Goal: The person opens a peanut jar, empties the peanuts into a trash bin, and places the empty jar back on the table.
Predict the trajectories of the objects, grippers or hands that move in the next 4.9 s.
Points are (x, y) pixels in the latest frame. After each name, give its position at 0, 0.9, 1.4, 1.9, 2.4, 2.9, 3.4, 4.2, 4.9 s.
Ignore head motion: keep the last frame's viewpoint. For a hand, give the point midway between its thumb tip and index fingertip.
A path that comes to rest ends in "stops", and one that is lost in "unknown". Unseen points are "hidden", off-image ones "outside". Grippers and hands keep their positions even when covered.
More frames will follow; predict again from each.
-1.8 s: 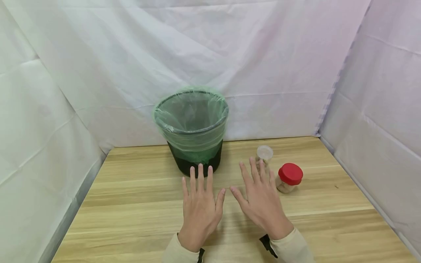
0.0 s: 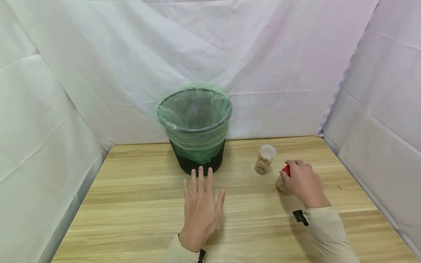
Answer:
wide clear plastic jar: (282, 184) (240, 192) (229, 196) (224, 193) (224, 194) (222, 194) (219, 193) stops
red screw lid: (287, 170) (252, 182) (240, 185) (237, 185) (238, 186) (237, 186) (234, 185) stops
left hand: (217, 180) (230, 187) (235, 194) (230, 191) (230, 192) (228, 191) (225, 190) stops
right hand: (286, 169) (246, 175) (232, 179) (233, 179) (233, 180) (231, 184) (231, 180) (232, 187) (230, 185)

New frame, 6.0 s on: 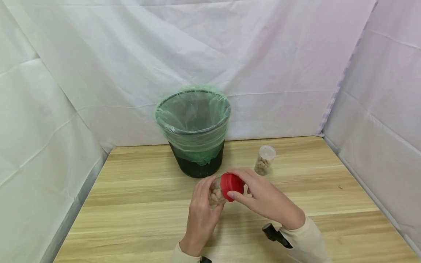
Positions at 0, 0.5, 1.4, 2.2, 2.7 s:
wide clear plastic jar: (217, 193) (210, 185) (180, 178) (164, 153) (158, 122)
red screw lid: (232, 186) (250, 168) (288, 170) (292, 179) (292, 179)
left hand: (221, 190) (207, 186) (178, 180) (162, 154) (154, 121)
right hand: (227, 185) (247, 167) (288, 168) (286, 152) (255, 114)

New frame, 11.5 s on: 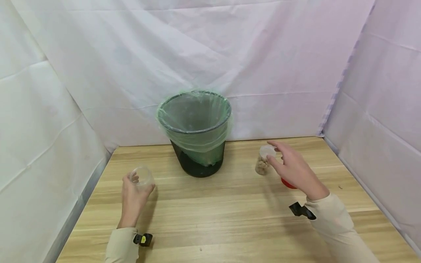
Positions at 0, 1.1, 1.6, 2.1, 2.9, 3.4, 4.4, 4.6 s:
narrow clear plastic jar: (263, 164) (263, 164) (263, 164) (262, 164) (243, 176) (227, 177) (217, 179) (217, 179)
translucent white screw lid: (267, 152) (267, 152) (267, 152) (265, 152) (248, 162) (235, 168) (230, 171) (230, 171)
left hand: (141, 180) (142, 170) (166, 162) (179, 168) (198, 174) (216, 179) stops
right hand: (267, 150) (269, 144) (267, 143) (262, 151) (243, 161) (229, 168) (224, 172) (224, 173)

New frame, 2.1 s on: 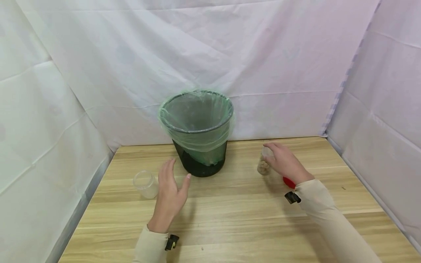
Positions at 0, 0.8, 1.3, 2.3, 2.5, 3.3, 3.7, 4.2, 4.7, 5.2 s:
narrow clear plastic jar: (264, 164) (245, 176) (229, 177) (219, 179) stops
translucent white screw lid: (268, 152) (250, 162) (237, 168) (232, 171) (232, 171) (231, 176) stops
left hand: (181, 167) (200, 173) (218, 179) stops
right hand: (264, 151) (245, 161) (231, 168) (226, 172) (226, 173) (225, 178) (226, 171) (226, 176) stops

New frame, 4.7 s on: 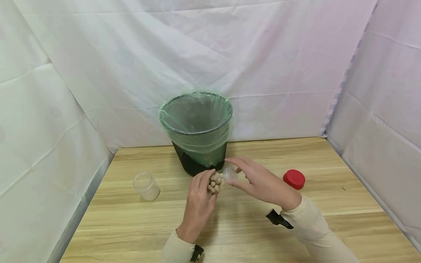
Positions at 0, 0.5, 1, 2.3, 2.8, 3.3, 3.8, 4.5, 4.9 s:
narrow clear plastic jar: (217, 181) (218, 181) (217, 182) (216, 181) (216, 181) (214, 179) (200, 174) (188, 172) (176, 165)
translucent white screw lid: (230, 175) (231, 176) (231, 176) (230, 177) (230, 174) (237, 171) (262, 154) (269, 173) (270, 174)
left hand: (215, 182) (216, 182) (215, 182) (214, 181) (214, 182) (209, 181) (198, 176) (188, 175) (179, 167)
right hand: (226, 173) (228, 176) (226, 175) (227, 180) (224, 174) (234, 172) (257, 157) (271, 173) (270, 175)

